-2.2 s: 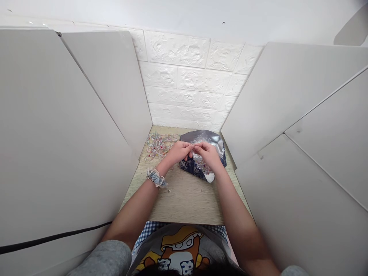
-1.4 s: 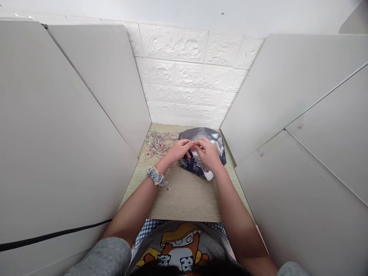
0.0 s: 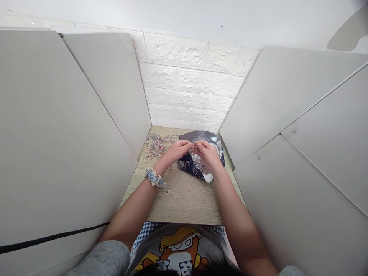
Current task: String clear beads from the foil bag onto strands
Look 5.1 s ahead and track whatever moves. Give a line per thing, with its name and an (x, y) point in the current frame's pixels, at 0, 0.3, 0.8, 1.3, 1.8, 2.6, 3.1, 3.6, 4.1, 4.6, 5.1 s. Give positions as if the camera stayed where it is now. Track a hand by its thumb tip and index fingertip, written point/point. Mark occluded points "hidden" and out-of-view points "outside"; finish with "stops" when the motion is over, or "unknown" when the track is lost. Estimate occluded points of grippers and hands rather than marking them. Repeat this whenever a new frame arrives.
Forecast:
right hand: (197, 144)/(195, 145) (198, 144)/(196, 144) (198, 144)/(196, 144) (196, 145)/(195, 145) (195, 146)/(195, 149) (196, 146)/(195, 148) (199, 154)/(197, 156) (195, 157)/(193, 161) (194, 155)/(193, 158) (199, 142)/(197, 143) (198, 142)/(196, 144)

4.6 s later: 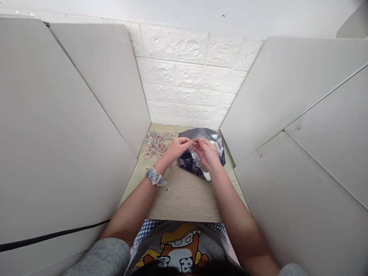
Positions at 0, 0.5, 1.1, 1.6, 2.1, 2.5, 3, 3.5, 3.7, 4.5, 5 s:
right hand: (199, 139)/(197, 141) (198, 140)/(196, 141) (196, 142)/(194, 142) (197, 141)/(195, 142) (197, 146)/(193, 146) (199, 156)/(195, 159) (196, 154)/(193, 156) (198, 144)/(196, 146) stops

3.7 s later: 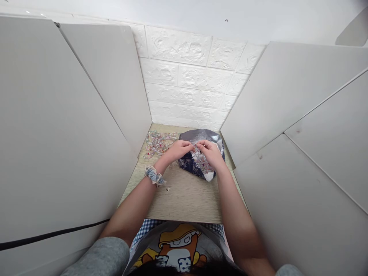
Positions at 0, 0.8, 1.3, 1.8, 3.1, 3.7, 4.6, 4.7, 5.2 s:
right hand: (198, 145)/(196, 147) (199, 144)/(197, 145) (198, 144)/(196, 146) (197, 145)/(196, 145) (202, 151)/(200, 154) (201, 156)/(199, 160) (198, 143)/(196, 143) stops

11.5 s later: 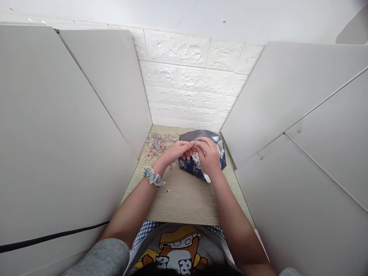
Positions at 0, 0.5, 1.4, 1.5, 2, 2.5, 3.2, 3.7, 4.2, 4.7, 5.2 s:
thin beaded strand: (193, 144) (192, 145) (180, 141) (180, 141) (186, 146) (186, 146) (184, 140) (191, 163) (190, 161) (172, 158) (192, 149)
left hand: (195, 143)/(194, 153) (193, 143)/(192, 150) (155, 121)/(172, 116) (160, 123)/(171, 117) (190, 145)/(191, 150) (187, 142)/(189, 149) (180, 140)/(186, 140) (187, 174)/(193, 171) (197, 168)/(201, 165) (170, 127)/(168, 135) (196, 144)/(198, 145)
right hand: (198, 146)/(192, 146) (223, 137)/(221, 140) (239, 141)/(235, 141) (240, 141)/(235, 140) (199, 143)/(198, 148) (191, 150)/(187, 154) (233, 135)/(226, 134) (207, 154)/(208, 163) (193, 163)/(194, 170) (202, 144)/(200, 150) (192, 149)/(190, 152)

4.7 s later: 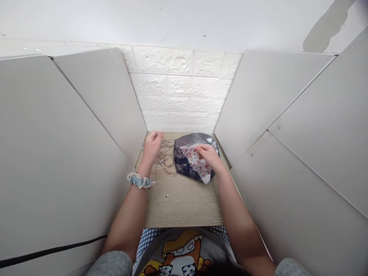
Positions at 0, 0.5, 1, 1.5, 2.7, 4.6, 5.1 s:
thin beaded strand: (168, 163) (187, 153) (185, 151) (187, 153) (186, 151) (179, 155) (178, 157)
left hand: (164, 134)/(163, 141) (190, 148)/(192, 148) (186, 149)/(185, 153) (189, 153)/(189, 145) (188, 151)/(188, 152) (182, 147)/(183, 150) (182, 151)/(180, 154)
right hand: (196, 148)/(194, 153) (187, 153)/(185, 156) (191, 149)/(188, 149) stops

